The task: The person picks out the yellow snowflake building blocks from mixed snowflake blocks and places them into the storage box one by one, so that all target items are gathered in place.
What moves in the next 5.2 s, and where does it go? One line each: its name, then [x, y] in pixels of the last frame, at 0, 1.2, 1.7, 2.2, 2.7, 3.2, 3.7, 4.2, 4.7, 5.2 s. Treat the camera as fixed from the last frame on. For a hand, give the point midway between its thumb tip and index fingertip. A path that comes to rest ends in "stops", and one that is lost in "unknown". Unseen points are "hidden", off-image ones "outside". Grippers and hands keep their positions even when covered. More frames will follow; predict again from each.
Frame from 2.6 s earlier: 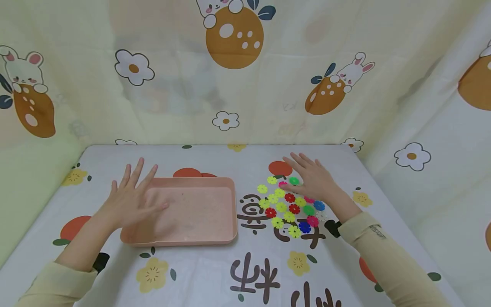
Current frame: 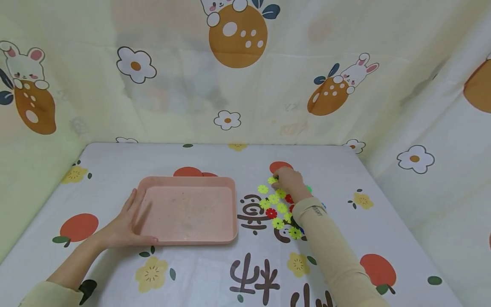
yellow snowflake block: [272, 180] [268, 180] [255, 181] [235, 184] [212, 188] [196, 189] [186, 192] [183, 195] [182, 199] [181, 200]
right hand: [280, 181] [276, 182] [262, 182] [243, 185] [222, 188] [207, 189] [199, 196] [197, 197] stops

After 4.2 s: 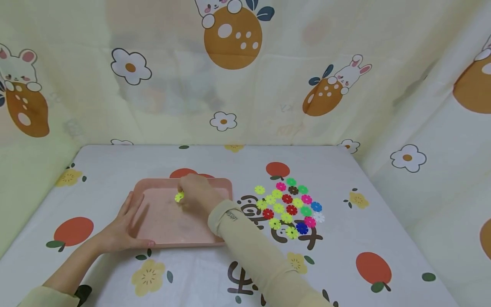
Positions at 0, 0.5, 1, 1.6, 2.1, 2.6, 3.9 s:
right hand: [194, 199] [192, 200] [191, 200] [189, 197] [198, 193] [215, 190] [265, 186]

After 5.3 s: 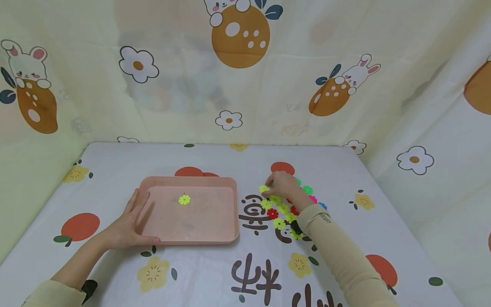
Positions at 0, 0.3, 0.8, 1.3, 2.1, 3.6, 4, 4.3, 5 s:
yellow snowflake block: [264, 189] [264, 189] [265, 189] [266, 187] [252, 187] [206, 198] [202, 198] stops
right hand: [271, 189] [271, 189] [272, 189] [274, 189] [259, 189] [215, 198] [213, 200] stops

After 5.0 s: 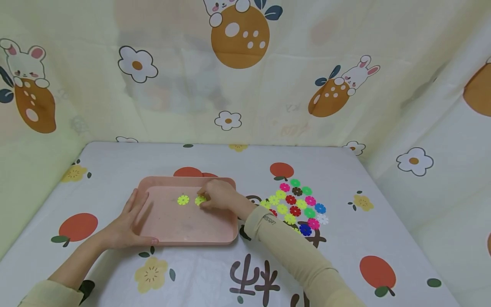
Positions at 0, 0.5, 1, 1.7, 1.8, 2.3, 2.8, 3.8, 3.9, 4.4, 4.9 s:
right hand: [208, 200] [212, 197] [224, 190] [248, 190] [251, 191] [263, 194] [272, 199] [270, 205] stops

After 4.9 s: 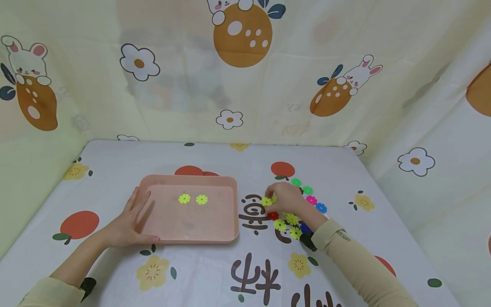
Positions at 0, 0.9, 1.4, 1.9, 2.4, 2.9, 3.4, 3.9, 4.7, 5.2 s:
yellow snowflake block: [266, 201] [253, 194] [238, 192] [224, 192] [217, 196] stops
right hand: [273, 202] [260, 194] [245, 192] [232, 192] [225, 196] [222, 198] [223, 199] [222, 197] [227, 195] [234, 193]

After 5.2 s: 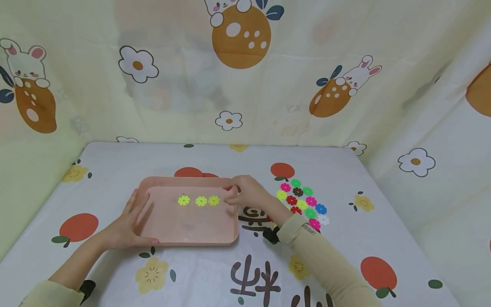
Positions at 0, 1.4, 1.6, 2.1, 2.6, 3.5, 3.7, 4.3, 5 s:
yellow snowflake block: [277, 202] [277, 202] [277, 202] [277, 202] [277, 202] [276, 203] [276, 202] [276, 201] [266, 197]
right hand: [233, 194] [272, 192] [277, 193] [283, 198] [284, 201] [284, 204] [284, 204] [284, 202] [274, 199]

